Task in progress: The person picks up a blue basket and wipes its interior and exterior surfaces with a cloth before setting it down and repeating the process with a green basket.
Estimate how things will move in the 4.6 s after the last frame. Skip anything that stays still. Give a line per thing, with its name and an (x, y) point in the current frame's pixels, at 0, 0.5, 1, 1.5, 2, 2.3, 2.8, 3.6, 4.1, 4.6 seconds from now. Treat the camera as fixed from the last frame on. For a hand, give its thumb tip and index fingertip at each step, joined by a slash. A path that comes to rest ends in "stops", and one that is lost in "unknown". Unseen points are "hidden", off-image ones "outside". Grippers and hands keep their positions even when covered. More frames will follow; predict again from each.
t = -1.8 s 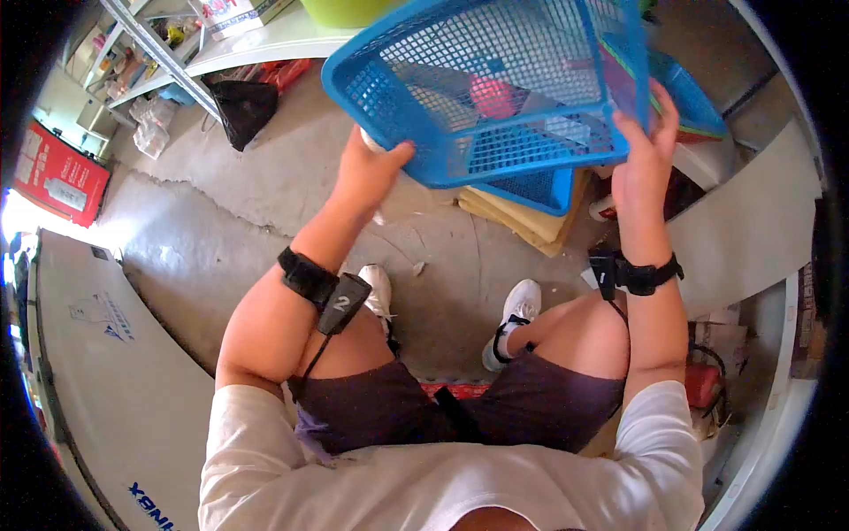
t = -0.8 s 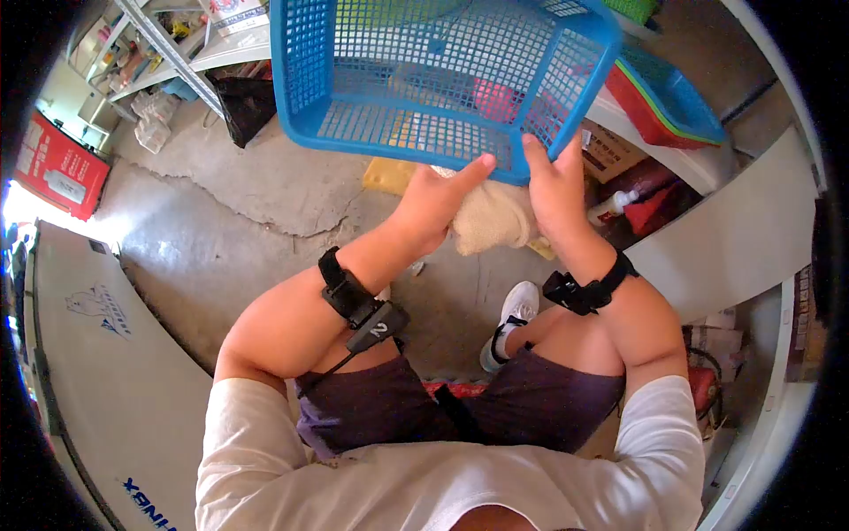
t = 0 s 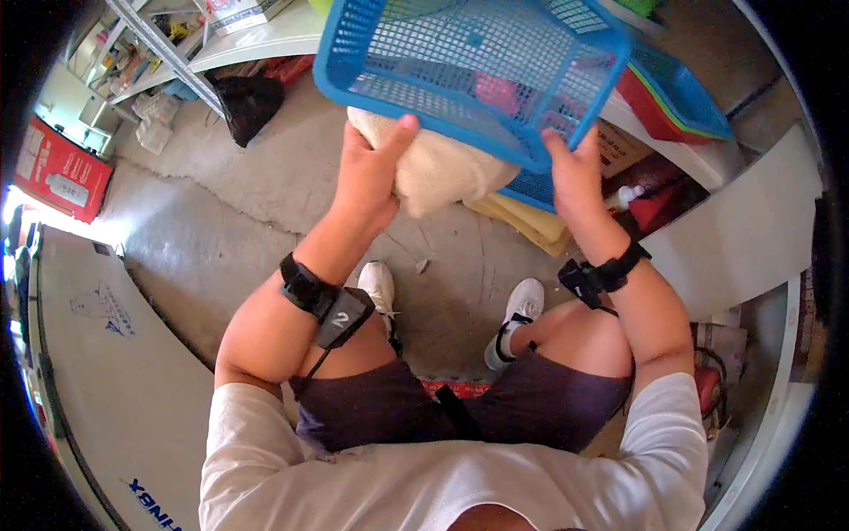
blue plastic mesh basket: (474, 64) (399, 60) (430, 79) (496, 64) (478, 77) (460, 104) (471, 168) (538, 155) stops
blue plastic mesh basket: (674, 90) (674, 90) (674, 90) (674, 90) (674, 90) (674, 90) (674, 90) (674, 90) (685, 79) (703, 67)
cream cloth: (435, 166) (442, 191) (371, 115) (441, 181) (429, 189) (402, 193) (377, 194) (400, 181) (424, 174) (422, 173)
left hand: (416, 121)/(396, 100) (438, 136)/(424, 112) (405, 145)/(370, 105) (451, 141)/(402, 94) (441, 150)/(394, 104) (412, 152)/(385, 122) (366, 142)/(361, 146) (388, 138)/(382, 145) (430, 137)/(419, 139) (426, 136)/(417, 138)
right hand: (547, 131)/(564, 102) (477, 142)/(512, 94) (548, 135)/(553, 113) (498, 147)/(491, 138) (480, 157)/(473, 150) (521, 138)/(510, 137) (505, 192)/(497, 191) (510, 170)/(505, 162) (657, 102)/(667, 94) (701, 93)/(705, 95)

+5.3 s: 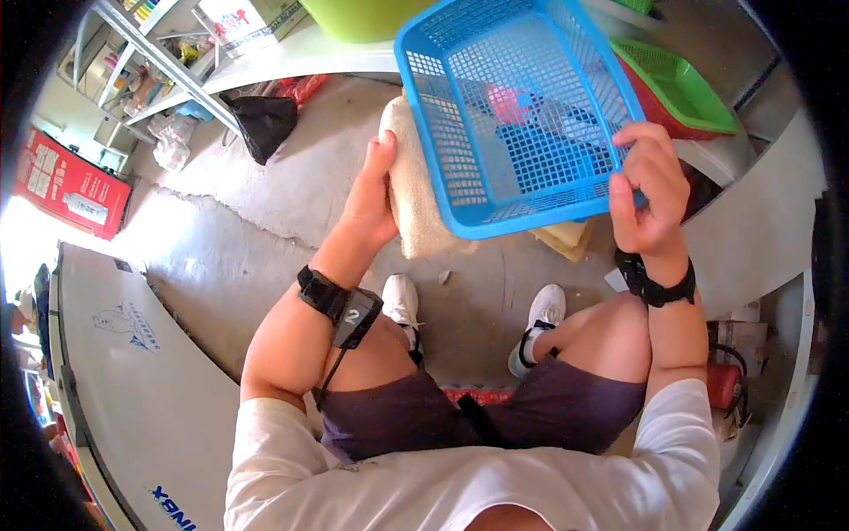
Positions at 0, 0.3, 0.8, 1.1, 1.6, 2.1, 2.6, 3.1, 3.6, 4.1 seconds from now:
blue plastic mesh basket: (517, 113) (515, 121) (512, 141) (491, 155) (544, 126) (547, 99) (512, 91) (492, 103) (512, 89) (498, 72)
cream cloth: (414, 186) (421, 197) (408, 183) (354, 141) (413, 168) (506, 236) (454, 225) (340, 136) (381, 161) (475, 192)
left hand: (389, 131)/(425, 129) (444, 158)/(422, 130) (411, 138)/(403, 122) (336, 122)/(335, 105) (420, 136)/(416, 114) (508, 184)/(497, 143) (451, 175)/(439, 133) (391, 130)/(361, 116) (363, 120)/(352, 96) (486, 149)/(444, 102)
right hand: (614, 177)/(634, 193) (605, 193)/(614, 188) (613, 152)/(623, 69) (586, 167)/(584, 85) (622, 141)/(664, 83) (614, 132)/(664, 102) (593, 133)/(617, 94) (598, 132)/(601, 115) (602, 126)/(596, 113) (548, 136)/(545, 123)

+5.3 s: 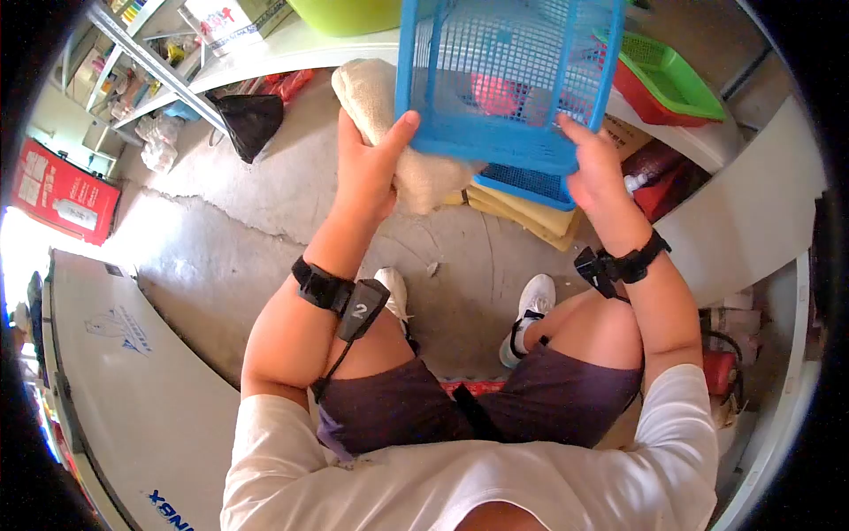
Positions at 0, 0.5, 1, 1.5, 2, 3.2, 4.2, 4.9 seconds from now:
blue plastic mesh basket: (508, 69) (504, 66) (473, 77) (418, 70) (472, 69) (425, 152) (426, 166) (485, 129)
cream cloth: (405, 149) (468, 198) (398, 175) (474, 200) (461, 186) (395, 151) (426, 153) (413, 83)
left hand: (419, 115)/(385, 88) (457, 143)/(423, 104) (405, 129)/(379, 101) (464, 144)/(457, 121) (453, 143)/(446, 106) (336, 137)/(363, 121) (365, 144)/(391, 132) (431, 146)/(422, 93)
right hand: (559, 114)/(553, 100) (498, 136)/(497, 122) (595, 105)/(607, 79) (503, 143)/(518, 116) (550, 132)/(549, 91) (554, 166)/(526, 131) (561, 163)/(536, 131) (544, 160)/(536, 108)

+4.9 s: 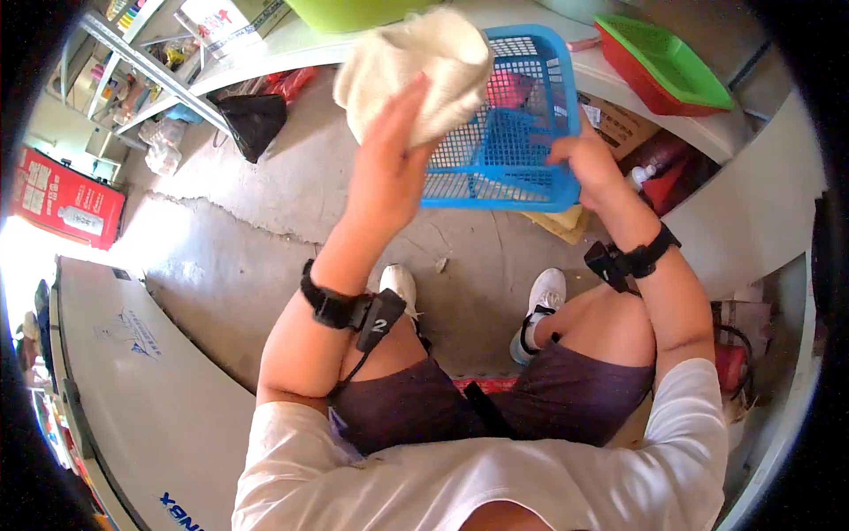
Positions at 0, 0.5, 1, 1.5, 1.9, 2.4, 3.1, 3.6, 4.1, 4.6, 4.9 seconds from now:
blue plastic mesh basket: (491, 122) (448, 113) (460, 110) (459, 122) (423, 132) (506, 159) (538, 155) stops
green plastic mesh basket: (663, 62) (663, 62) (663, 62) (663, 62) (663, 62) (663, 62) (663, 62) (663, 62) (684, 62) (696, 36) (596, 11)
cream cloth: (414, 77) (459, 100) (461, 110) (445, 103) (457, 142) (412, 120) (429, 119) (438, 120) (441, 126) (444, 126) (426, 124)
left hand: (435, 141)/(424, 87) (502, 162)/(490, 102) (449, 166)/(504, 136) (449, 161)/(468, 110) (463, 145)/(454, 107) (400, 111)/(383, 82) (422, 113)/(404, 88) (429, 120)/(418, 94) (435, 128)/(422, 97) (437, 126)/(426, 96) (386, 100)/(413, 90)
right hand: (552, 153)/(543, 100) (513, 183)/(554, 84) (535, 168)/(555, 88) (526, 185)/(550, 85) (504, 179)/(512, 94) (548, 154)/(539, 141) (588, 127)/(583, 119) (666, 84)/(672, 74) (656, 78)/(667, 80) (691, 65)/(702, 69) (613, 140)/(629, 125)

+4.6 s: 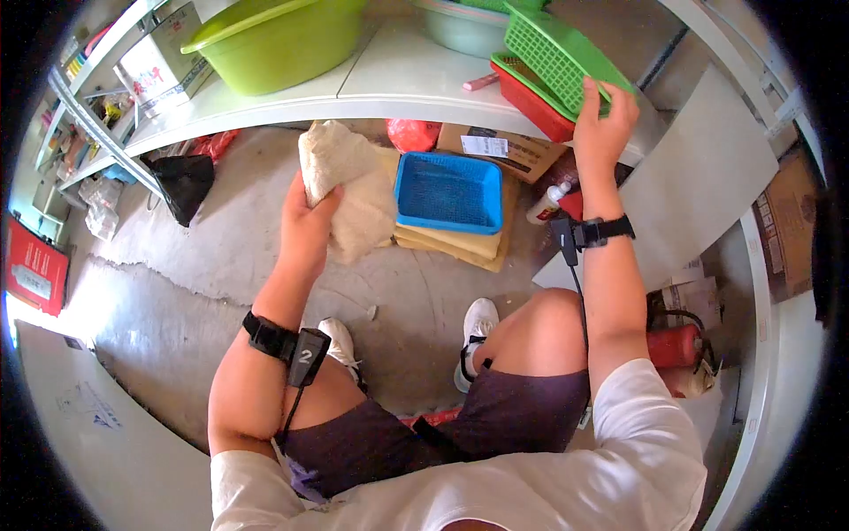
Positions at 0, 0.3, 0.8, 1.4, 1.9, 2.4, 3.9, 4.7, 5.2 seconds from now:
green plastic mesh basket: (566, 60) (405, 99) (378, 161) (311, 184) (319, 195) (360, 149) (319, 162) (325, 144) (329, 144)
cream cloth: (348, 186) (331, 186) (319, 210) (298, 205) (257, 192) (312, 208) (272, 190) (377, 217) (370, 221)
left hand: (341, 187)/(330, 159) (293, 169)/(318, 154) (348, 202)/(338, 167) (290, 175)/(287, 164) (231, 177)/(252, 164) (317, 178)/(320, 168) (307, 201)/(276, 162) (357, 190)/(354, 162) (340, 189)/(332, 161)
right hand: (581, 83)/(594, 83) (492, 178)/(503, 162) (480, 256)/(499, 249) (485, 182)/(479, 117) (480, 195)/(465, 131) (481, 175)/(491, 109) (490, 128)/(502, 101) (465, 145)/(479, 118) (457, 154)/(476, 121)

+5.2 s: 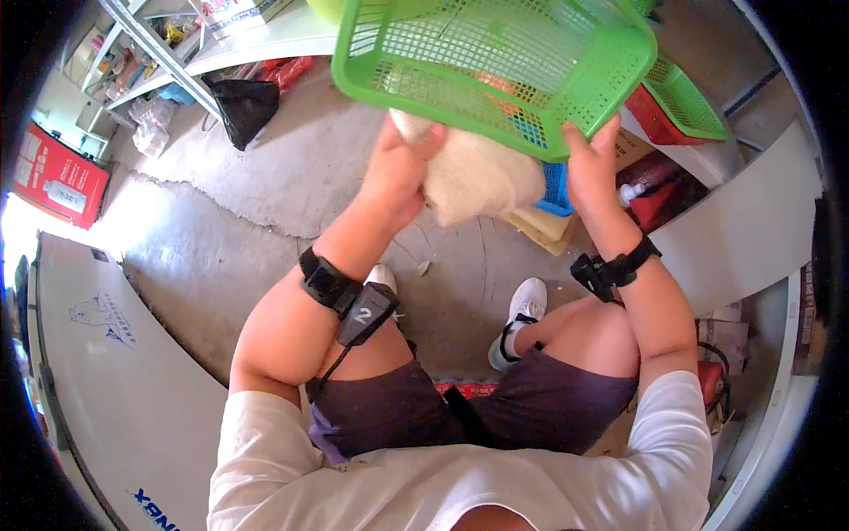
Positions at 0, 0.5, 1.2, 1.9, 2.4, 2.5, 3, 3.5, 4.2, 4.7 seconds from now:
green plastic mesh basket: (494, 64) (492, 60) (452, 56) (549, 85) (531, 70) (533, 69) (543, 75) (551, 88) (459, 96) (422, 133)
cream cloth: (471, 170) (458, 145) (433, 163) (409, 140) (526, 233) (512, 217) (486, 202) (362, 106) (427, 128) (419, 132)
left hand: (447, 128)/(438, 98) (467, 132)/(445, 94) (435, 129)/(412, 93) (427, 122)/(406, 91) (524, 177)/(515, 156) (509, 162)/(497, 140) (491, 163)/(476, 122) (361, 88)/(323, 74) (421, 112)/(396, 87) (452, 137)/(430, 88)
right hand: (567, 125)/(592, 98) (550, 133)/(578, 101) (513, 141)/(530, 102) (589, 124)/(587, 103) (568, 119)/(571, 96) (561, 122)/(568, 100) (570, 125)/(580, 103) (582, 130)/(593, 97) (525, 180)/(552, 97) (488, 190)/(510, 114)

